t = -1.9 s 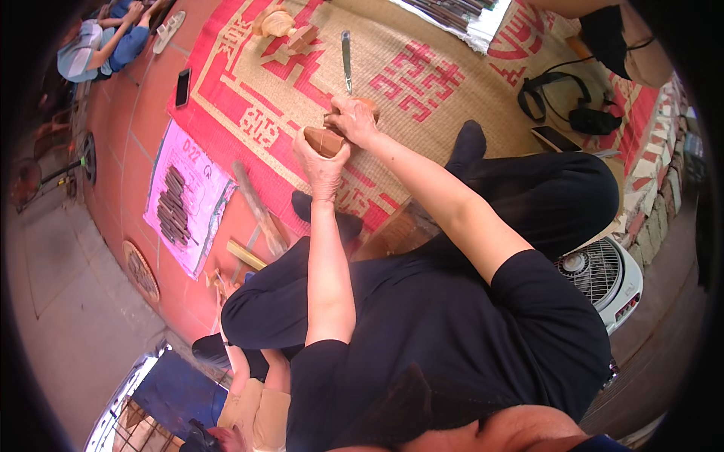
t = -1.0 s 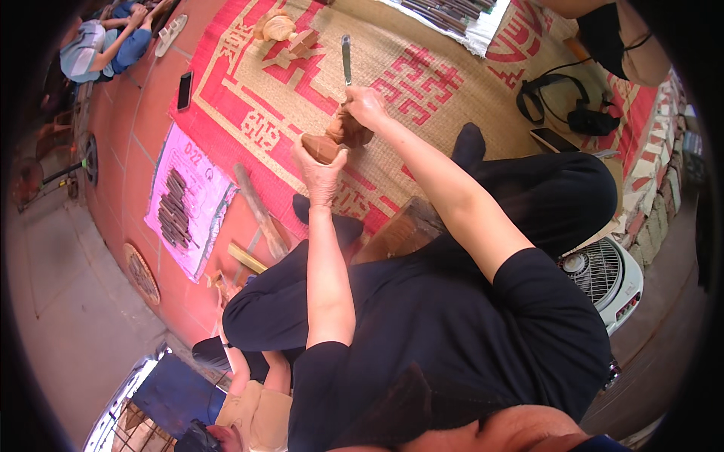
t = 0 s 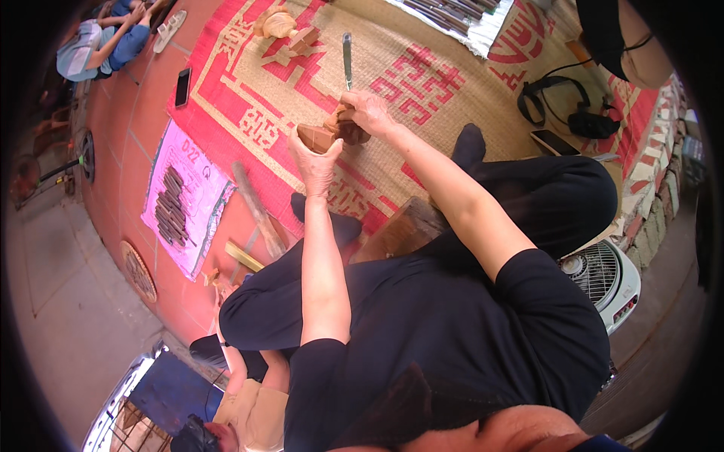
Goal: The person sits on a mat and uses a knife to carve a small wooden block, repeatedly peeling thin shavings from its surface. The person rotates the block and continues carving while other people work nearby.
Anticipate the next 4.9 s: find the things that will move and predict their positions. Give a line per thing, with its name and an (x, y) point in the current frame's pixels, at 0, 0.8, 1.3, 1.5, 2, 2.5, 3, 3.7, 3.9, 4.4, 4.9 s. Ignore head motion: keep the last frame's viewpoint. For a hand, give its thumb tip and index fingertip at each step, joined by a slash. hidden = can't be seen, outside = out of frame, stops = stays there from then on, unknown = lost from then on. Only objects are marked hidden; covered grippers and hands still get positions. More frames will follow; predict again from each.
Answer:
small flat dark brown scraping tool: (347, 108) (351, 110) (354, 105) (357, 112) (359, 107) (356, 108) (358, 110) (361, 116) (354, 109) (354, 112) (359, 114)
right hand: (342, 116)/(348, 109) (348, 119)/(348, 109) (352, 110)/(359, 103) (352, 118)/(356, 108) (359, 111)/(359, 104) (357, 108)/(356, 103) (359, 114)/(359, 108) (362, 120)/(361, 111) (353, 108)/(357, 100) (352, 112)/(357, 105) (356, 117)/(359, 109)

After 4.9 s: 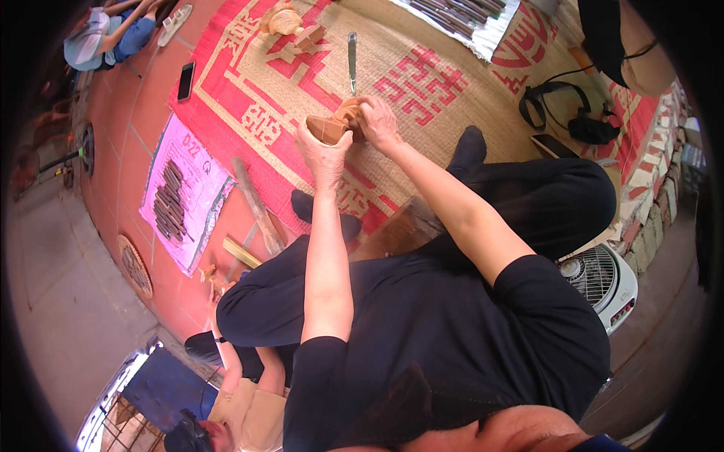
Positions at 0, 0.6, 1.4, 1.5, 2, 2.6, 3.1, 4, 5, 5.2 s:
small flat dark brown scraping tool: (360, 114) (364, 114) (361, 117) (362, 117) (361, 112) (391, 103) (397, 118) (381, 117) (361, 112) (367, 105)
left hand: (351, 133)/(308, 119) (348, 133)/(306, 119) (349, 134)/(306, 119) (347, 134)/(305, 119) (349, 134)/(306, 119) (340, 126)/(299, 114) (352, 122)/(308, 116) (314, 127)/(302, 133) (338, 123)/(322, 126) (333, 128)/(318, 131)
right hand: (357, 116)/(360, 109) (361, 117)/(365, 108) (359, 119)/(363, 114) (363, 120)/(366, 114) (357, 118)/(361, 109) (385, 100)/(394, 103) (389, 110)/(395, 114) (374, 112)/(381, 115) (356, 112)/(362, 107) (362, 101)/(367, 99)

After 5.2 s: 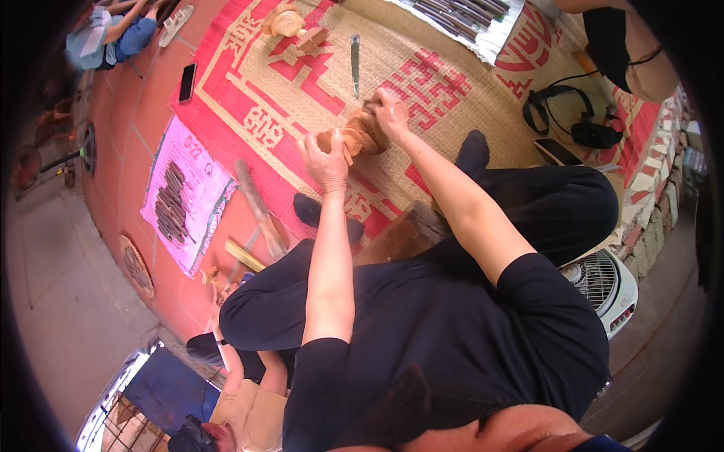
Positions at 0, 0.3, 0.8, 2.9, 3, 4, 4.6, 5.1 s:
small flat dark brown scraping tool: (371, 107) (364, 108) (367, 106) (358, 116) (357, 120) (408, 123) stops
left hand: (337, 131)/(322, 134) (335, 129)/(321, 132) (344, 131)/(327, 133) (357, 136)/(339, 137) (357, 135)/(339, 136) (354, 129)/(338, 131) stops
right hand: (366, 103)/(372, 102) (359, 110)/(365, 105) (366, 103)/(368, 99) (356, 110)/(363, 107) (356, 113)/(362, 109) (405, 120)/(409, 121) stops

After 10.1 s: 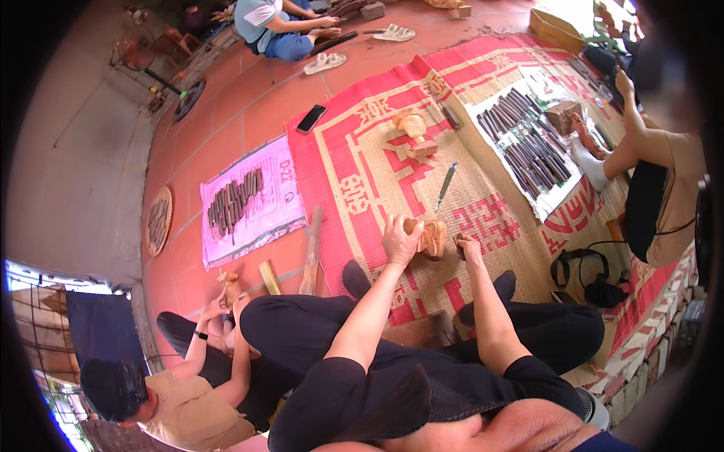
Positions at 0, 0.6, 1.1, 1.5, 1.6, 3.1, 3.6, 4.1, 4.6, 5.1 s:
small flat dark brown scraping tool: (460, 245) (461, 207) (461, 199) (466, 197) (468, 197) (461, 225) (433, 227) (442, 223) (434, 226) (432, 221)
right hand: (458, 240)/(455, 238) (460, 207)/(457, 197) (466, 196)/(458, 190) (476, 196)/(465, 187) (476, 195)/(466, 187) (459, 223)/(459, 224) (429, 226)/(433, 222) (441, 222)/(444, 220) (432, 221)/(436, 223) (431, 219)/(435, 221)

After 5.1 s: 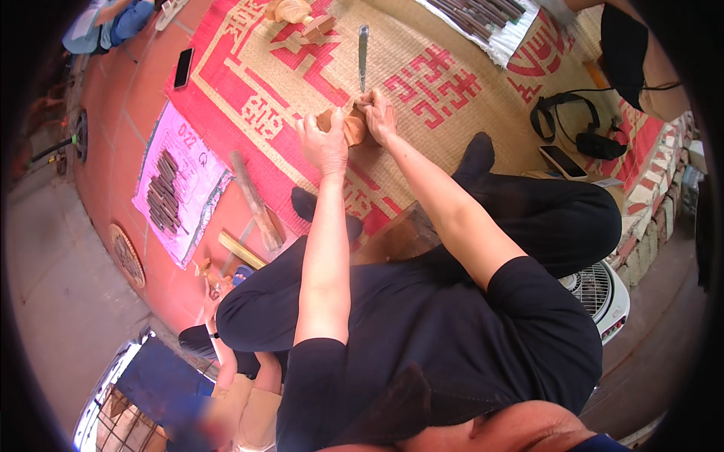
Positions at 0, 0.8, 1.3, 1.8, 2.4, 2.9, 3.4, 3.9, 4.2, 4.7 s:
carved wooden figurine: (350, 124) (351, 126) (354, 123) (358, 124) (355, 127) (354, 125) (358, 117) (360, 121) (361, 120) (366, 120)
left hand: (339, 110)/(322, 117) (341, 110)/(323, 115) (346, 111)/(328, 115) (350, 112)/(331, 115) (349, 114)/(329, 117) (350, 111)/(333, 117) (363, 107)/(343, 111) stops
right hand: (361, 101)/(368, 102) (363, 107)/(371, 105) (365, 100)/(373, 101) (368, 94)/(378, 94) (361, 105)/(369, 101) (359, 105)/(363, 102) (374, 87)/(378, 87) (373, 80)/(376, 81) (373, 80)/(379, 80) (381, 84)/(385, 82)

